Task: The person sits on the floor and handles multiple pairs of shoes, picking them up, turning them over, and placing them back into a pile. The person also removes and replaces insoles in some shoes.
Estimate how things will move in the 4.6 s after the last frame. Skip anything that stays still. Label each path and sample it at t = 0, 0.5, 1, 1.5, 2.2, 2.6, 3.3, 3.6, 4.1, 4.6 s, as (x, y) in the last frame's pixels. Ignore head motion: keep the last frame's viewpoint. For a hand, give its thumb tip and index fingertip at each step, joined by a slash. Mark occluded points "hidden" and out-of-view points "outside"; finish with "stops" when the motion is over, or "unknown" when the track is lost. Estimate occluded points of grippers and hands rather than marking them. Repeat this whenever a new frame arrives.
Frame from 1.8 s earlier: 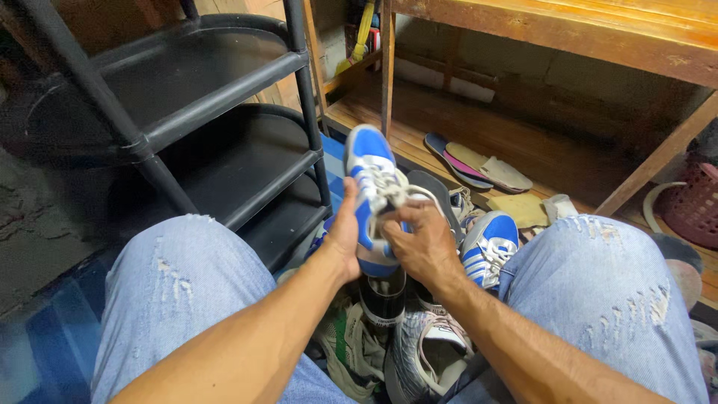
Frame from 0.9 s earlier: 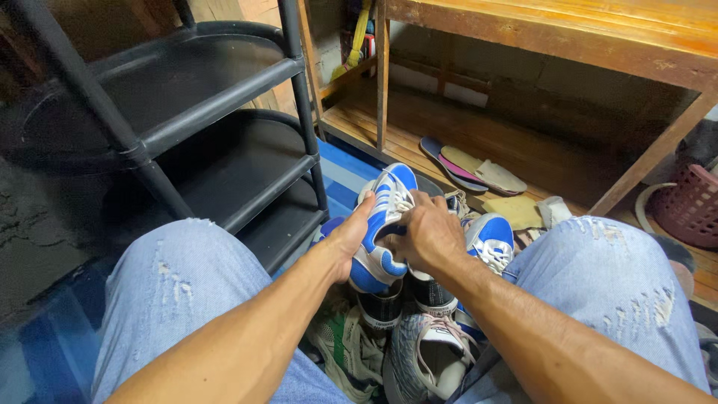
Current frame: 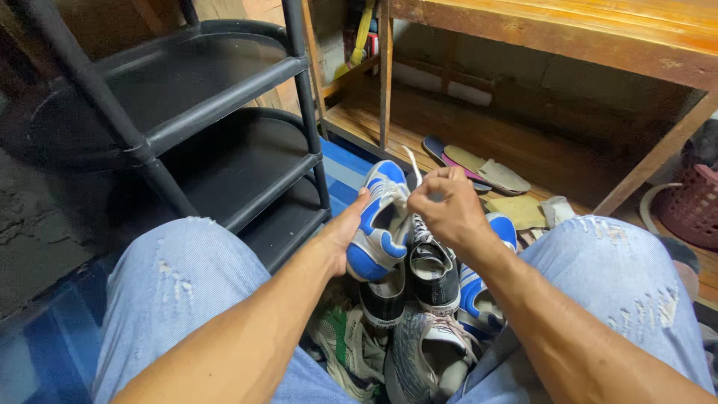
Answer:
blue and white sneaker: (378, 222) (396, 231) (400, 234) (401, 243) (388, 218) (391, 211) (436, 219) (478, 210) (566, 206) (580, 270)
left hand: (366, 188)/(401, 208) (398, 218)/(396, 187) (387, 206)/(385, 197) (394, 219)/(386, 196) (371, 171)/(409, 196) (381, 176)/(396, 190) (433, 202)/(430, 206) (453, 231)/(450, 209) (509, 221)/(509, 226) (546, 309)/(536, 280)
right hand: (406, 203)/(413, 207) (410, 195)/(416, 202) (406, 209)/(408, 206) (409, 209)/(419, 210) (416, 196)/(423, 198) (428, 198)/(431, 194) (446, 205)/(455, 199) (468, 209)/(485, 194) (560, 219)/(558, 204) (567, 254)/(577, 245)

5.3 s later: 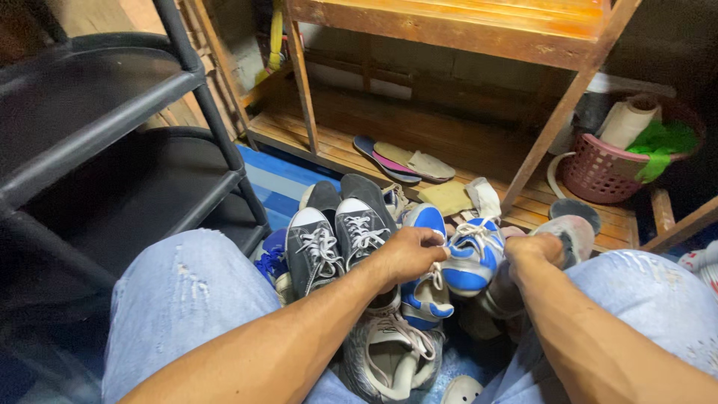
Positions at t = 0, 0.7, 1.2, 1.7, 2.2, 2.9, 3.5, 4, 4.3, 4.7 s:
grey laceless sneaker with pinkish toe: (544, 256) (476, 173) (296, 186) (290, 230) (314, 266) (319, 249) (313, 226) (319, 233) (321, 238) (314, 253)
left hand: (445, 255)/(444, 249) (414, 184)/(421, 208) (293, 180)/(324, 192) (289, 214)/(313, 218) (320, 250)/(317, 241) (303, 225)/(303, 216) (285, 207)/(283, 200) (320, 235)/(300, 181) (326, 249)/(319, 195) (294, 167)/(284, 173)
right hand: (515, 241)/(547, 232) (452, 198)/(451, 171) (315, 217)/(300, 208) (313, 257)/(315, 205) (334, 228)/(339, 220) (381, 173)/(378, 187) (351, 223)/(348, 215) (350, 216)/(348, 210) (347, 218)/(346, 212) (333, 228)/(334, 220)

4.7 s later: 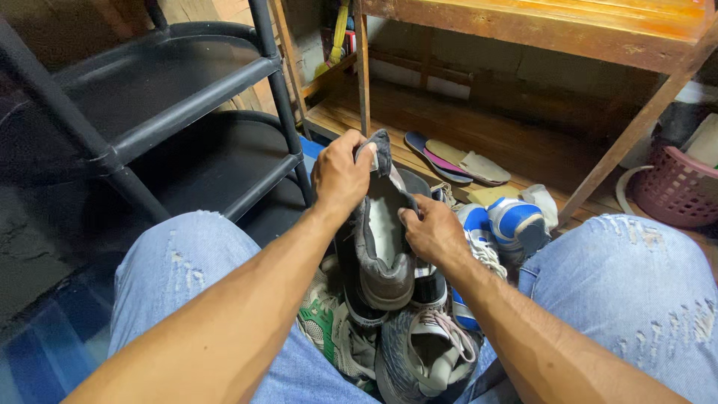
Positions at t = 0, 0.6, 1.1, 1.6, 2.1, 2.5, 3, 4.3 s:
grey laceless sneaker with pinkish toe: (384, 230) (385, 236) (384, 225) (392, 218) (405, 202) (389, 167) (380, 168) (344, 202)
navy blue insole: (430, 159) (430, 159) (430, 159) (430, 159) (430, 159) (430, 159) (430, 159) (451, 169)
left hand: (374, 148)/(362, 153) (365, 167)/(362, 175) (389, 197)/(365, 173) (393, 182)/(369, 161) (388, 149)/(360, 163) (389, 154)/(385, 150) (375, 159)/(375, 155) (343, 188)/(311, 178)
right hand: (402, 210)/(401, 203) (402, 214)/(402, 216) (411, 200)/(407, 207) (422, 187)/(415, 197) (436, 166)/(432, 177) (430, 133)/(420, 152) (455, 169)/(448, 169) (503, 126)/(495, 121)

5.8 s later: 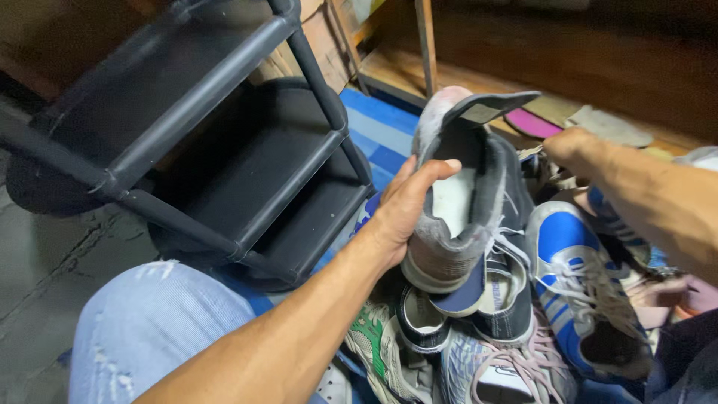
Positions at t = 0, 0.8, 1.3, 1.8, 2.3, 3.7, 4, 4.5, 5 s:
grey laceless sneaker with pinkish toe: (454, 196) (456, 198) (403, 185) (431, 207) (439, 213) (400, 233) (402, 238) (393, 230) (403, 221)
off-white insole: (609, 127) (609, 127) (609, 127) (609, 127) (592, 125) (493, 169) (486, 182) (477, 192) (497, 236)
tan insole: (555, 110) (555, 110) (555, 110) (555, 110) (555, 110) (511, 250) (504, 242) (504, 242) (524, 283)
left hand: (447, 164)/(451, 152) (444, 169)/(438, 164) (397, 148)/(402, 148) (426, 183)/(393, 172) (430, 188)/(403, 182) (388, 193)/(389, 179) (392, 207)/(381, 196) (381, 201)/(378, 191) (392, 217)/(359, 182)
right hand: (540, 149)/(540, 154) (529, 169)/(534, 166) (495, 163)/(506, 186) (552, 154)/(553, 150) (545, 146)/(555, 145) (523, 156)/(525, 139) (514, 167)/(508, 167) (527, 157)/(516, 166) (489, 214)/(512, 221)

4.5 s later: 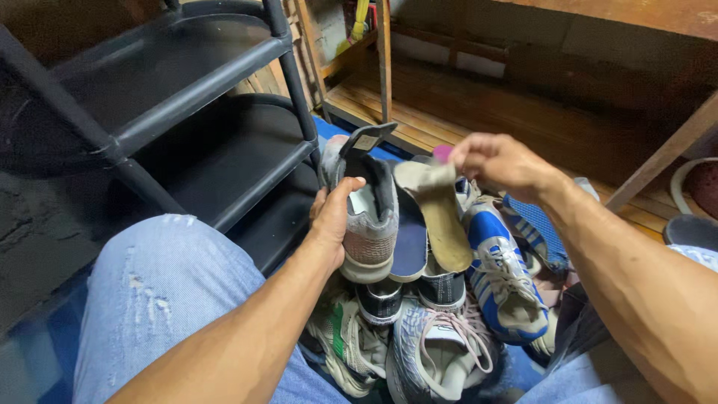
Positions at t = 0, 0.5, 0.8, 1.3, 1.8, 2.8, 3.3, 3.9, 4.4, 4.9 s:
grey laceless sneaker with pinkish toe: (363, 208) (371, 201) (361, 202) (354, 208) (372, 214) (387, 210) (399, 230) stops
off-white insole: (425, 177) (439, 217) (449, 189) (477, 178) (436, 209) (416, 233) (416, 232) (416, 237) (425, 239) (412, 217)
tan insole: (444, 228) (459, 260) (473, 252) (522, 227) (465, 260) (419, 270) (425, 270) (424, 286) (430, 276) hidden
left hand: (357, 181)/(352, 180) (365, 192)/(336, 175) (361, 178)/(327, 176) (337, 161)/(350, 167) (356, 162)/(364, 169) (390, 195)/(355, 194) (359, 155)/(362, 153) (367, 153)/(369, 150) (371, 157)/(376, 155) (371, 159)/(373, 158)
right hand: (458, 160)/(452, 168) (433, 209)/(450, 215) (450, 167)/(446, 155) (472, 161)/(427, 135) (420, 185)/(393, 180) (390, 193)/(373, 191) (410, 211)/(382, 200) (406, 204)/(373, 194) (406, 202)/(373, 180) (415, 203)/(407, 178)

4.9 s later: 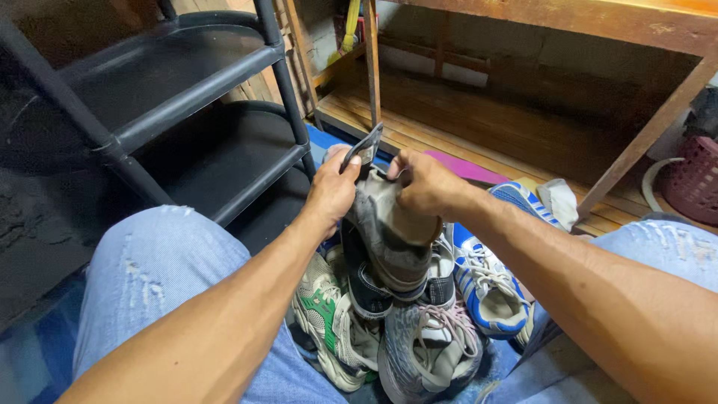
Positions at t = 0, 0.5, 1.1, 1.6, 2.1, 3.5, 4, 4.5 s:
off-white insole: (395, 213) (374, 195) (361, 196) (402, 234) (422, 238) (413, 250) (417, 253) (408, 252)
left hand: (356, 162)/(359, 161) (356, 161)/(359, 163) (344, 164)/(349, 161) (349, 165)/(351, 164) (368, 155)/(370, 155) (382, 184)/(390, 174) (383, 179)/(381, 170) (380, 184)/(379, 180)
right hand: (399, 202)/(390, 180) (393, 209)/(392, 200) (388, 226)/(387, 200) (368, 187)/(392, 186) (378, 183)/(383, 203) (371, 188)/(370, 197) (368, 184)/(363, 196) (368, 185)/(366, 190)

